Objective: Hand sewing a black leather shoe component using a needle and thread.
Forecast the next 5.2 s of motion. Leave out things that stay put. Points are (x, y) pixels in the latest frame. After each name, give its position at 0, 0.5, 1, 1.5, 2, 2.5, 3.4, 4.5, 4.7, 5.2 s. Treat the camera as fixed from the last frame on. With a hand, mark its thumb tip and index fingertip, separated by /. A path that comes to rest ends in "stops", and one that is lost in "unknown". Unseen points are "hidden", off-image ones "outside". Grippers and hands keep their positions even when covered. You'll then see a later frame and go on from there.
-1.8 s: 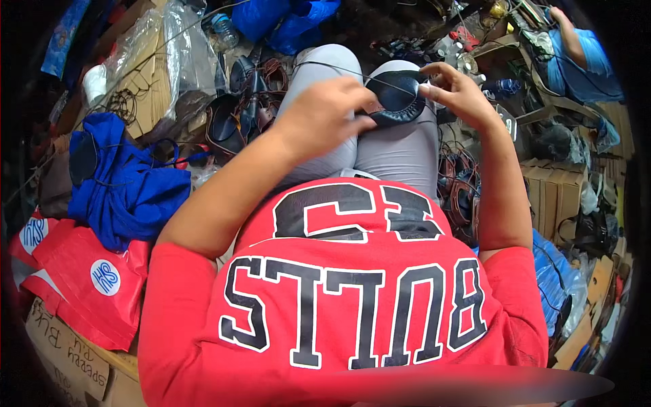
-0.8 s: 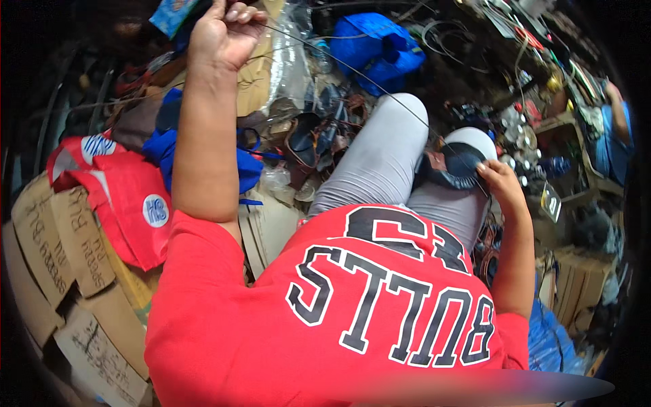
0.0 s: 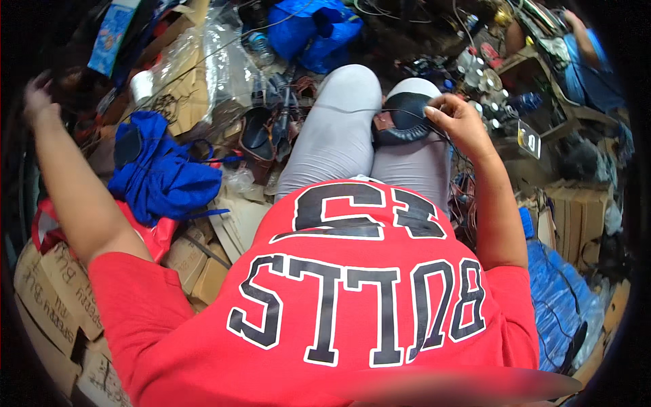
long black thread: (346, 110) (328, 93) (431, 132) (429, 133) (437, 137) (433, 133) (349, 116) (431, 134) (431, 133) (325, 97)
metal sewing needle: hidden hidden hidden (417, 107) (420, 108) hidden hidden (404, 114) stops
right hand: (420, 104)/(426, 109) (426, 132)/(442, 144) (452, 138)/(446, 127) (441, 128)/(435, 122) (436, 128)/(428, 122) (433, 125)/(429, 117) (424, 125)/(424, 118) (438, 129)/(423, 118) (434, 127)/(420, 117) (426, 125)/(419, 116)

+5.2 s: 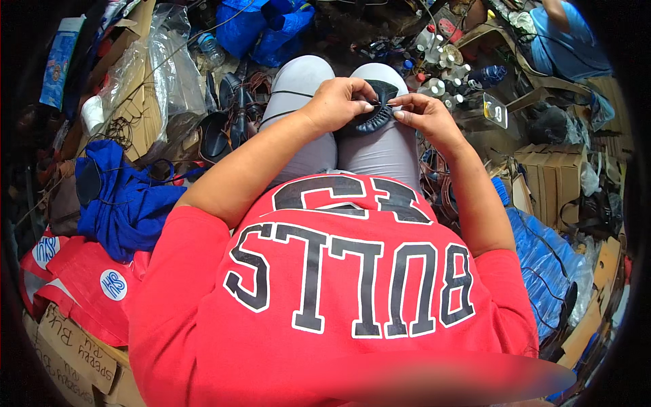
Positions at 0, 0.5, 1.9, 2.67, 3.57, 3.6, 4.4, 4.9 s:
long black thread: (290, 94) (402, 123) (323, 107) (310, 83) (345, 88) (346, 90) (398, 123) (389, 103)
left hand: (368, 110)/(374, 101) (372, 108)/(374, 101) (305, 102)/(310, 100) (87, 91)/(88, 83) (290, 71)/(291, 52) (307, 77)/(311, 57) (380, 106)/(385, 103) (369, 108)/(384, 101)
right hand: (396, 115)/(389, 105) (391, 114)/(393, 110) (427, 117)/(421, 115) (526, 166)/(526, 158) (452, 121)/(448, 108) (446, 117)/(442, 105) (402, 120)/(397, 113) (399, 109)/(395, 108)

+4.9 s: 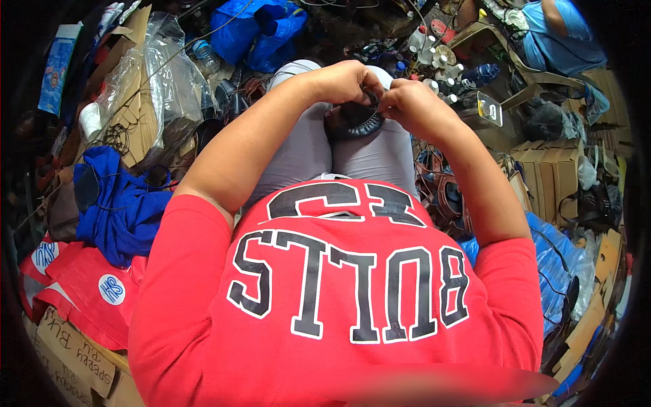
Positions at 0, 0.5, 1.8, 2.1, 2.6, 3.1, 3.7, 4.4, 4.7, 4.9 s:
long black thread: (382, 104) (396, 98) (359, 102) (313, 67) (399, 121) (393, 123) (397, 124) (294, 66) (280, 100) (391, 127)
metal sewing needle: hidden hidden hidden hidden hidden hidden hidden hidden (359, 113) (371, 103)
metal sewing needle: hidden hidden hidden hidden hidden (389, 115) (388, 113) (384, 115) (377, 111) (379, 111)
left hand: (363, 110)/(378, 102) (317, 66)/(315, 70) (347, 127)/(355, 117) (380, 104)/(385, 94) (331, 58)/(332, 54) (375, 97)/(384, 89) (380, 105)/(391, 102) (371, 102)/(386, 97) (341, 113)/(355, 109) (342, 102)/(353, 98)
right hand: (392, 109)/(388, 109) (411, 95)/(410, 97) (379, 106)/(389, 110) (385, 120)/(393, 129) (428, 126)/(421, 116) (408, 126)/(398, 116) (408, 121)/(398, 113) (393, 124)/(387, 113) (399, 130)/(388, 118) (401, 131)/(387, 115)

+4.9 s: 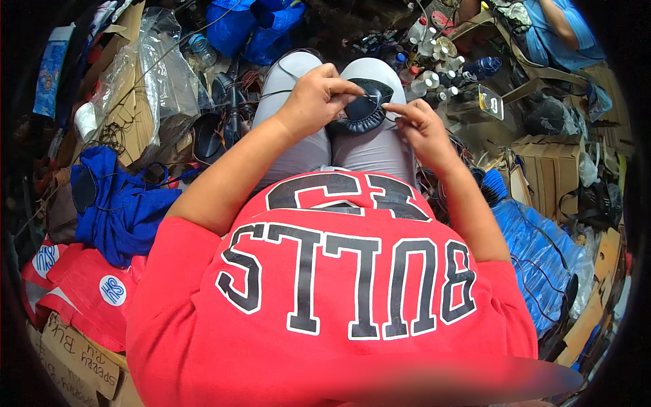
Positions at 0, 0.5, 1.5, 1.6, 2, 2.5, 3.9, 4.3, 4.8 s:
long black thread: (391, 121) (278, 92) (288, 88) (286, 88) (393, 118) (391, 116) (315, 91) (307, 83) (314, 95)
metal sewing needle: (370, 97) (373, 102) (378, 105) (379, 106) (396, 105) hidden hidden hidden hidden
left hand: (341, 95)/(352, 91) (353, 103)/(365, 100) (371, 105)/(371, 101) (365, 102)/(363, 99) (363, 100)/(365, 99) (364, 104)/(365, 101) (172, 90)/(171, 86) (193, 82)/(196, 62) (263, 88)/(263, 93)
right hand: (402, 125)/(387, 109) (412, 119)/(388, 108) (385, 110)/(386, 107) (388, 110)/(391, 108) (406, 120)/(409, 123) (402, 109)/(404, 103) (496, 136)/(491, 127) (491, 152)/(491, 131) (440, 113)/(435, 117)

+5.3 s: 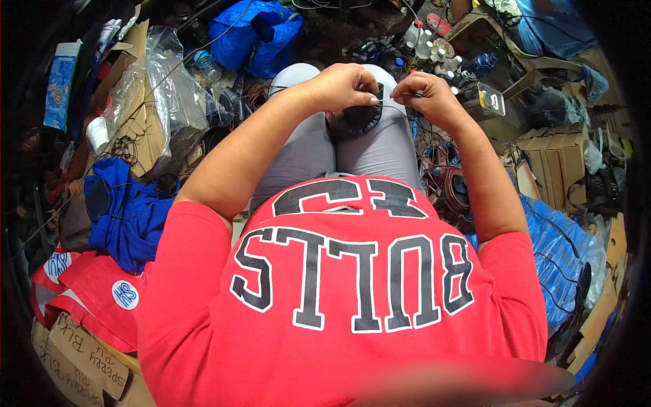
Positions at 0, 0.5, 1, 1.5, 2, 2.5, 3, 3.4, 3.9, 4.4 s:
black leather shoe upper: (357, 114) (358, 114) (355, 115) (353, 108) (353, 108) (364, 112) (374, 111) (362, 117) stops
long black thread: (389, 102) (396, 116) (378, 93) (388, 97) (395, 108) (301, 82) (305, 81) (297, 67) (395, 119) (392, 119)
left hand: (374, 101)/(376, 90) (369, 105)/(375, 104) (367, 99)/(375, 91) (316, 88)/(311, 93) (286, 47)/(296, 72) (352, 142)/(354, 125) (363, 147)/(363, 125) (381, 101)/(381, 93) (380, 106)/(382, 105) (371, 106)/(386, 103)
right hand: (400, 101)/(395, 95) (396, 117)/(389, 109) (392, 109)/(385, 106) (417, 88)/(413, 92) (445, 93)/(440, 103) (371, 107)/(385, 102) (390, 99)/(398, 112) (386, 118)/(402, 130) (418, 127)/(412, 120) (403, 122)/(398, 114)

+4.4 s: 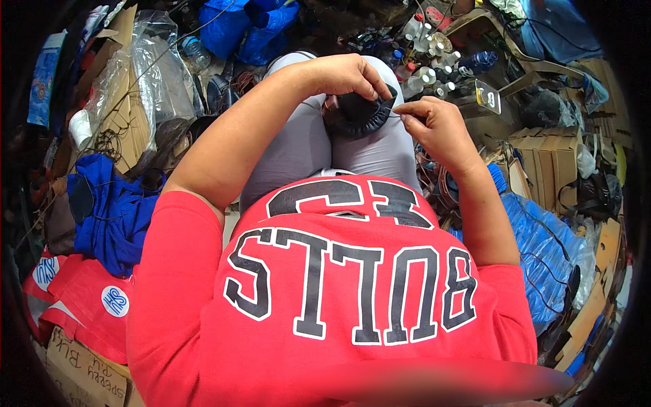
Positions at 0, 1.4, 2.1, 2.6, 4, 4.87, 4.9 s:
long black thread: (395, 116) (395, 116) (395, 118) (396, 119) (277, 102) (395, 121) (396, 122)
metal sewing needle: (392, 110) (389, 107) (375, 104) (375, 106) hidden hidden hidden
left hand: (372, 101)/(387, 98) (376, 105)/(391, 101) (345, 91)/(365, 85) (353, 100)/(366, 98) (373, 106)/(372, 100) stops
right hand: (405, 119)/(400, 111) (402, 119)/(392, 110) (398, 126)/(393, 116) (414, 121)/(390, 108) (387, 112)/(389, 107) (407, 139)/(409, 135) (409, 140)/(411, 136)

